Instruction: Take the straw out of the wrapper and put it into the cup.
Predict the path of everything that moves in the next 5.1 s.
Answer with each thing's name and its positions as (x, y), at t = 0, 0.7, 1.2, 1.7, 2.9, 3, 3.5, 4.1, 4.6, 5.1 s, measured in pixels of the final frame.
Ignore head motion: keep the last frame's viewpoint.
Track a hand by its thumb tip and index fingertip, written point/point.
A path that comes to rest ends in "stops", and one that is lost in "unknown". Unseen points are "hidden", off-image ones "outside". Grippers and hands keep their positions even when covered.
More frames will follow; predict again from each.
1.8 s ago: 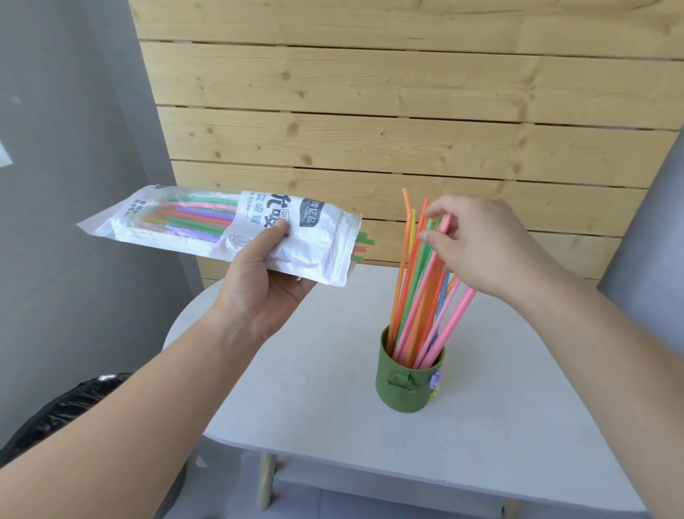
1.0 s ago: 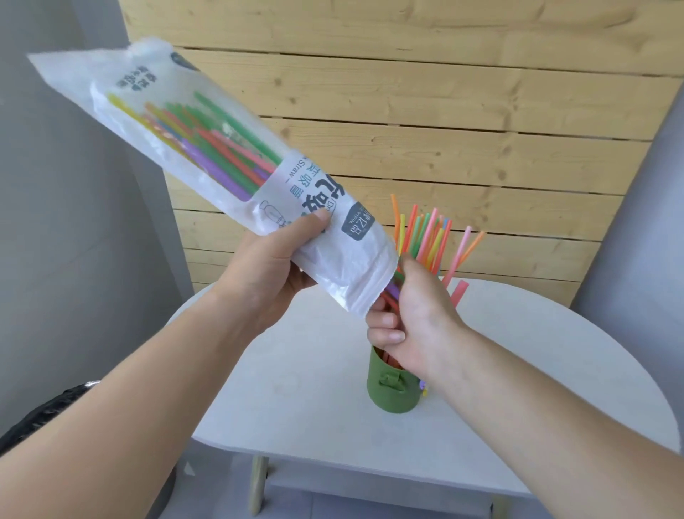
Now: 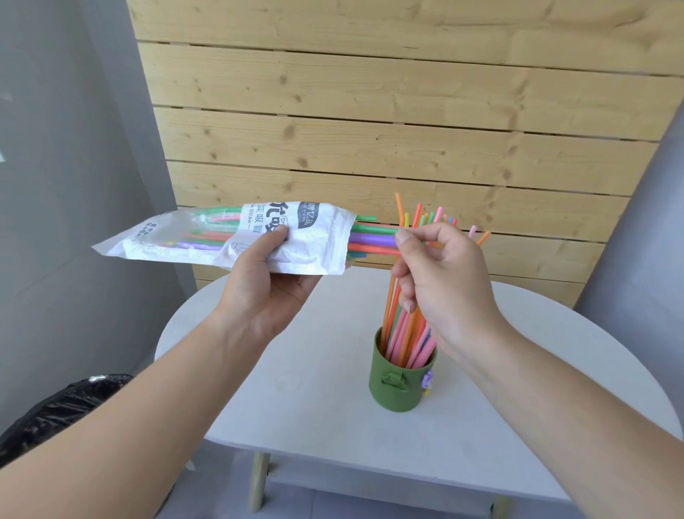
white plastic straw bag: (233, 238) (242, 236) (236, 237) (227, 240) (216, 247) (212, 247) (195, 250) (204, 246) (207, 246) (210, 247)
bunch of pink, green, purple and red straws: (331, 238) (335, 242) (352, 234) (363, 230) (441, 216) (454, 210) (540, 216) (515, 270) (503, 269) (501, 261)
left hand: (296, 232)/(303, 222) (303, 232)/(314, 223) (299, 231)/(308, 222) (284, 229)/(292, 220) (277, 237)/(286, 227) (273, 235)/(282, 228) (254, 235)/(260, 228) (263, 233)/(269, 224) (267, 235)/(273, 227) (269, 235)/(274, 226)
right hand: (402, 232)/(404, 243) (410, 219)/(407, 244) (423, 209)/(420, 233) (429, 204)/(426, 226) (518, 178)/(512, 198) (536, 169)/(531, 191) (656, 151)/(637, 179) (583, 211)/(569, 229) (564, 217)/(557, 234) (561, 210)/(558, 222)

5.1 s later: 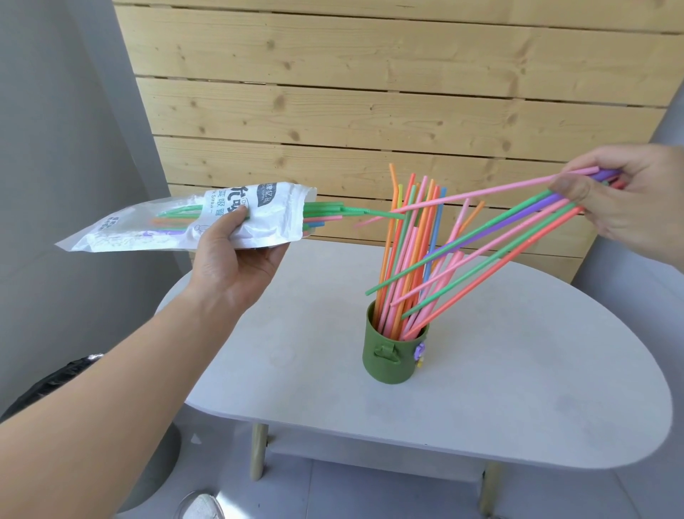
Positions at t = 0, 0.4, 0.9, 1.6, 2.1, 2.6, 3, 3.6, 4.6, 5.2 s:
bunch of pink, green, purple and red straws: (494, 230) (490, 233) (497, 258) (508, 274) (515, 279) (480, 257) (451, 265) (421, 255) (427, 260) (426, 259)
right hand: (557, 174)/(554, 188) (545, 176)/(545, 189) (575, 192)/(559, 207) (577, 220)/(580, 215) (593, 234)/(586, 227) (568, 181)/(553, 184) (473, 221)/(478, 219) (425, 195)/(441, 205) (434, 211)/(446, 221) (434, 202)/(446, 221)

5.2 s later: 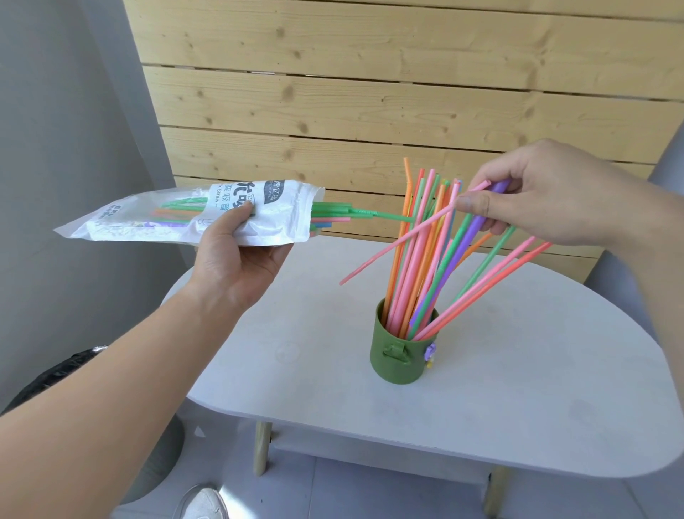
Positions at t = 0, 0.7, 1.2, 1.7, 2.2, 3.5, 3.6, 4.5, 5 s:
white plastic straw bag: (200, 215) (199, 214) (198, 214) (199, 213) (198, 212) (227, 185) (223, 184) (216, 189) (213, 193)
bunch of pink, green, purple and red straws: (454, 257) (447, 249) (477, 228) (449, 259) (451, 273) stops
bunch of green and orange straws: hidden hidden hidden hidden hidden (323, 185) (323, 188) (339, 190) (344, 191)
left hand: (262, 206)/(269, 198) (262, 204)/(269, 197) (261, 205)/(268, 194) (263, 205)/(269, 195) (263, 202)/(268, 195) (289, 176)/(305, 164) (288, 177)/(302, 166) (287, 185)/(294, 173) (283, 186)/(286, 174)
right hand: (451, 197)/(463, 217) (468, 163)/(469, 194) (594, 84)/(571, 121) (448, 197)/(457, 190) (448, 209)/(463, 180) (388, 167)/(389, 174) (385, 181)/(389, 184) (404, 197)/(401, 198) (406, 198)/(412, 189)

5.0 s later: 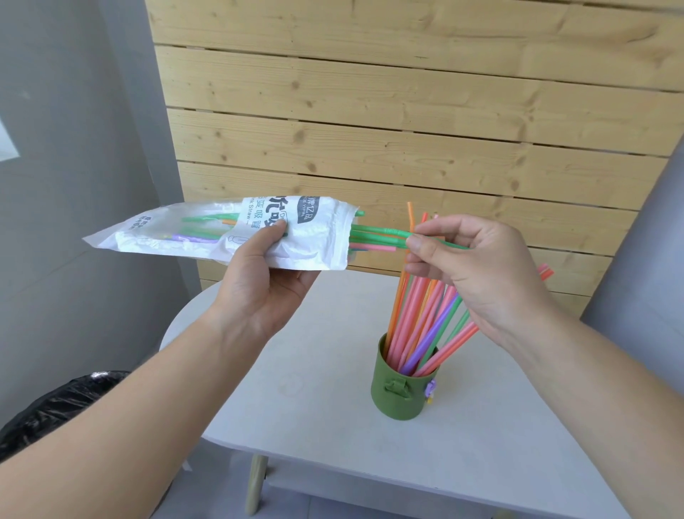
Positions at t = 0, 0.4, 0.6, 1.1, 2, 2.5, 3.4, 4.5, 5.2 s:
white plastic straw bag: (231, 231) (210, 238) (206, 239) (207, 246) (231, 249) (227, 248) (220, 247) (244, 228) (240, 231)
bunch of green and orange straws: (353, 234) (409, 224) (459, 220) (547, 250) (534, 301) (477, 285) (421, 289) (393, 308) (393, 308)
bunch of green, pink, yellow and blue straws: hidden hidden hidden hidden hidden hidden hidden (306, 241) (327, 239)
left hand: (295, 226)/(299, 215) (274, 230)/(278, 218) (268, 230)/(273, 220) (270, 238)/(273, 227) (294, 247)/(300, 234) (292, 247)/(297, 236) (283, 245)/(289, 231) (301, 228)/(316, 220) (301, 230)/(312, 217)
right hand: (409, 242)/(415, 235) (465, 226)/(471, 216) (529, 215)/(529, 208) outside/(634, 219) (589, 277)/(580, 254) (494, 246)/(504, 234) (427, 226)/(432, 208) (368, 230)/(367, 248) (391, 228)/(388, 244)

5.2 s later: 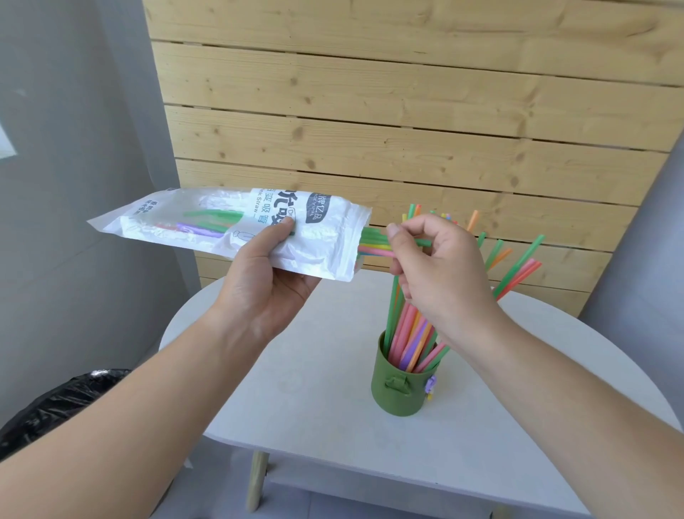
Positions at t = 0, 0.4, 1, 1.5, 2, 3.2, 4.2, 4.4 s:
white plastic straw bag: (239, 228) (243, 226) (229, 230) (215, 233) (216, 239) (221, 240) (233, 221) (219, 196)
bunch of green, pink, yellow and blue straws: (326, 235) (323, 238) (345, 238) (414, 225) (520, 240) (431, 293) (472, 303) (472, 303)
bunch of thick green, orange and pink straws: hidden hidden hidden hidden hidden hidden (272, 237) (263, 220)
left hand: (300, 226)/(311, 213) (305, 227)/(316, 215) (288, 222)/(294, 211) (275, 223)/(281, 215) (277, 231)/(280, 221) (284, 237)/(286, 226) (295, 222)/(307, 213) (299, 213)/(312, 198)
right hand: (390, 224)/(388, 240) (383, 228)/(378, 238) (398, 225)/(398, 234) (469, 197)/(472, 207) (590, 191)/(593, 210) (414, 232)/(441, 204) (378, 220)/(378, 244) (386, 235)/(361, 274)

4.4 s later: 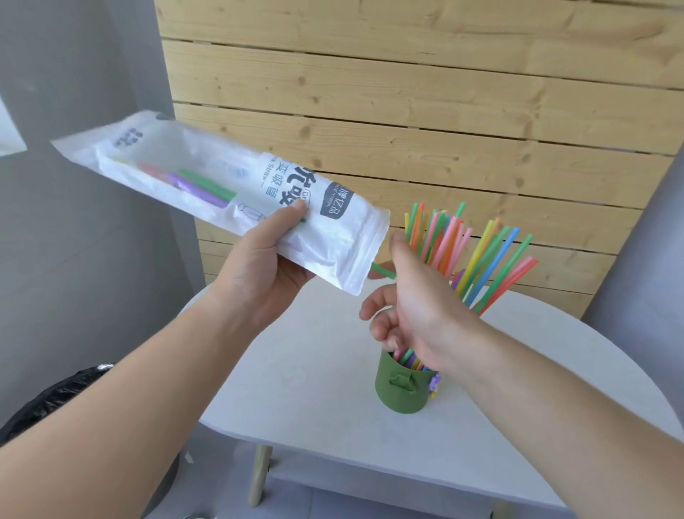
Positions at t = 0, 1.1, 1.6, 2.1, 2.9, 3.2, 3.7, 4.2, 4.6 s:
white plastic straw bag: (230, 193) (240, 224) (249, 228) (239, 227) (238, 235) stops
bunch of thick green, orange and pink straws: (273, 217) (337, 246) (364, 239) (407, 219) (550, 245) (525, 278) (514, 291) (517, 287) (466, 289)
left hand: (308, 210)/(320, 196) (298, 221)/(310, 216) (308, 219)/(315, 219) (288, 215)/(298, 217) (292, 227)/(298, 226) (298, 229)/(303, 231) stops
right hand: (394, 233)/(368, 272) (396, 233)/(389, 254) (419, 202)/(417, 231) (452, 177)/(457, 206) (612, 181)/(625, 211) (565, 225)/(573, 235) (545, 239)/(550, 246) (547, 229)/(556, 237) (463, 242)/(493, 241)

